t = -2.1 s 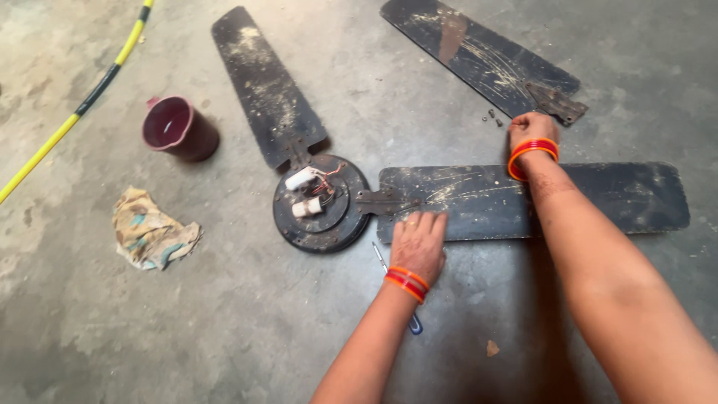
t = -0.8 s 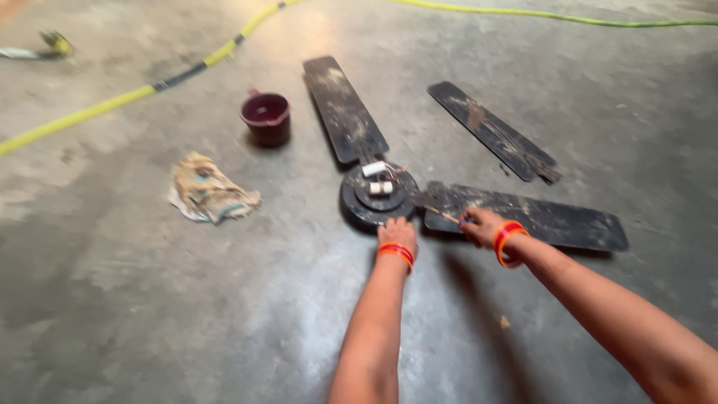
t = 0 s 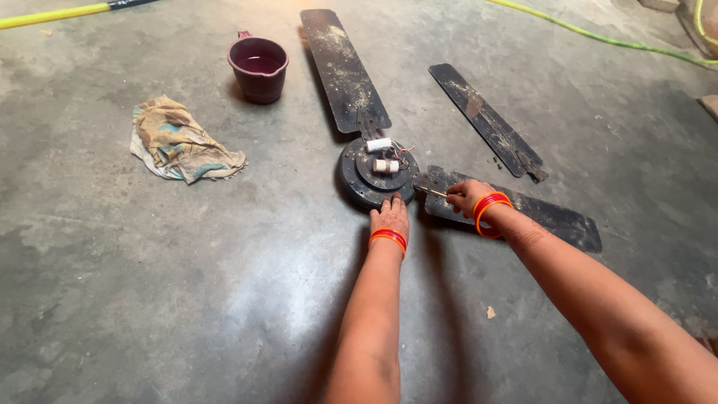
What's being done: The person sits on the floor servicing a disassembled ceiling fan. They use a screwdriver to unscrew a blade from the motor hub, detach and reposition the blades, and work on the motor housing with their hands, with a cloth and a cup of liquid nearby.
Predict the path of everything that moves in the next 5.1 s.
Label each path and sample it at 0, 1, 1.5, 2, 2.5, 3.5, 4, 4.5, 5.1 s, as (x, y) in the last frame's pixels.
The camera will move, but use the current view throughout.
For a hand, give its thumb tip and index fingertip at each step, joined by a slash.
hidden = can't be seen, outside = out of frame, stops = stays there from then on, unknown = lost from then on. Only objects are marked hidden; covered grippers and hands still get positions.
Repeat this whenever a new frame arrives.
blue-handled screwdriver: (447, 196) (445, 182) (431, 178) (431, 179) (431, 181) (427, 174) (424, 182) (434, 179) (442, 176)
left hand: (402, 221)/(402, 191) (407, 199)/(404, 172) (405, 203)/(405, 177) (406, 195)/(405, 170) (408, 202)/(409, 172) (410, 202)/(412, 179) stops
right hand: (448, 199)/(447, 196) (443, 181)/(465, 194) (438, 178)/(448, 173) (417, 182)/(431, 172) (440, 185)/(444, 177) (429, 172)/(445, 162) (440, 178)/(444, 172) (438, 183)/(449, 169) (445, 181)/(464, 168)

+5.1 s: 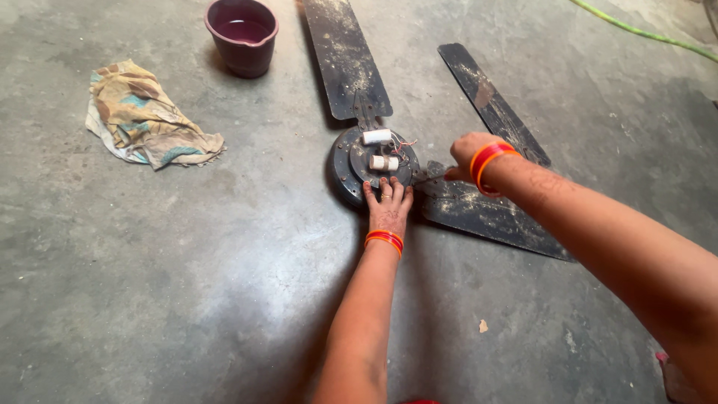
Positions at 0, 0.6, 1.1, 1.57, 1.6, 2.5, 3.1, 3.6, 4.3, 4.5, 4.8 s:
right hand: (445, 180)/(466, 166) (440, 181)/(450, 165) (442, 183)/(453, 170) (437, 175)/(464, 163) (437, 172)/(465, 162) (445, 172)/(454, 160) (442, 162)/(459, 154) (439, 165)/(453, 158) (437, 169)/(450, 152) (439, 170)/(447, 153) (436, 168)/(452, 162)

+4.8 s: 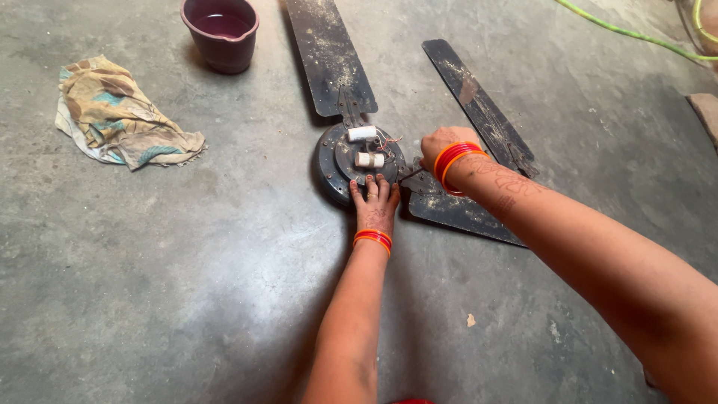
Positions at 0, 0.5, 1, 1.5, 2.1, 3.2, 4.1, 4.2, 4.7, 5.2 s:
right hand: (421, 165)/(437, 159) (416, 160)/(438, 154) (436, 168)/(435, 158) (426, 172)/(436, 158) (417, 171)/(440, 157) (428, 165)/(440, 158) (422, 171)/(435, 160) (426, 168)/(431, 159) (424, 165)/(434, 156) (418, 171)/(432, 162)

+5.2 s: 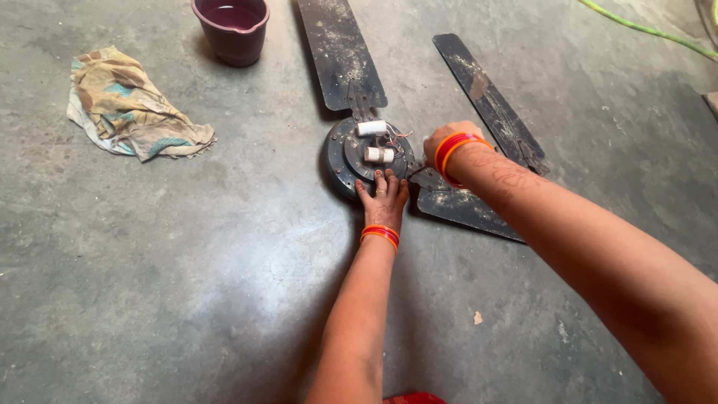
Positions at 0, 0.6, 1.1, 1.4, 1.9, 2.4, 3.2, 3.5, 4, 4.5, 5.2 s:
right hand: (427, 167)/(441, 159) (432, 167)/(455, 159) (425, 167)/(446, 158) (431, 171)/(444, 158) (433, 173)/(448, 156) (429, 164)/(446, 157) (438, 166)/(448, 161) (451, 160)/(449, 157) (444, 166)/(448, 164) (443, 191)/(450, 169) (429, 165)/(447, 147)

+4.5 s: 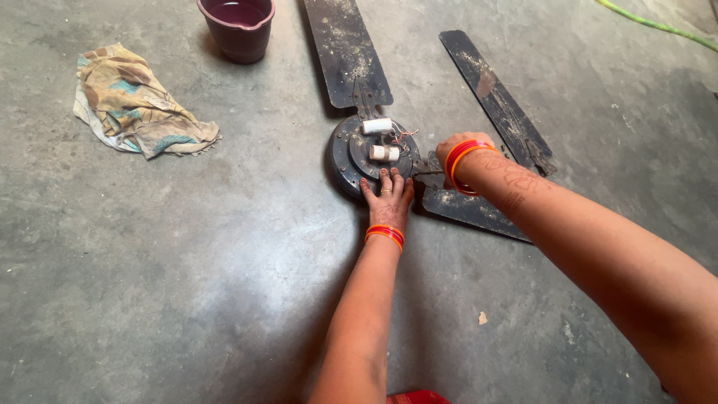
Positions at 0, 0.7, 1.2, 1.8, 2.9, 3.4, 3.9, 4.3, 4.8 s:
blue-handled screwdriver: (439, 172) (433, 163) (434, 166) (435, 165) (439, 205) (432, 235) (438, 240) stops
right hand: (448, 189)/(456, 167) (434, 164)/(453, 145) (434, 164)/(454, 157) (443, 167)/(457, 160) (454, 231)/(457, 217) (435, 249)/(445, 240) (419, 178)/(423, 172) (417, 180)/(414, 174) (421, 174)/(418, 169)

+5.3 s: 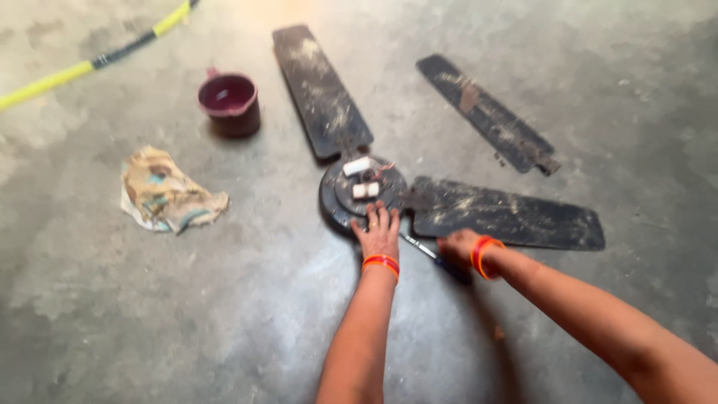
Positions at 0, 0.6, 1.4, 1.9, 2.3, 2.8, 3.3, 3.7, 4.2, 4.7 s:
blue-handled screwdriver: (439, 259) (439, 259) (439, 259) (439, 259) (439, 259) (439, 259) (439, 259) (439, 259) (435, 266) (446, 225)
dusty black fan blade: (505, 217) (515, 217) (562, 209) (575, 196) (569, 200) stops
small dark screws: (499, 160) (499, 160) (499, 160) (499, 160) (499, 160) (499, 161) (497, 165) (494, 169) (492, 174) (492, 174)
left hand: (391, 230)/(396, 200) (410, 250)/(408, 214) (456, 233)/(438, 228) (516, 228)/(509, 228) (477, 238)/(472, 202) (475, 250)/(467, 196) (470, 242)/(466, 192) (472, 249)/(461, 204) (414, 241)/(424, 221) (332, 218)/(305, 214)
right hand: (435, 240)/(441, 253) (509, 217)/(499, 231) (585, 203)/(578, 225) (559, 216)/(553, 232) (562, 217)/(560, 219) (498, 173)/(495, 167) (466, 182)/(473, 162) (471, 199)/(469, 181) (425, 291)/(421, 265) (412, 233)/(419, 240)

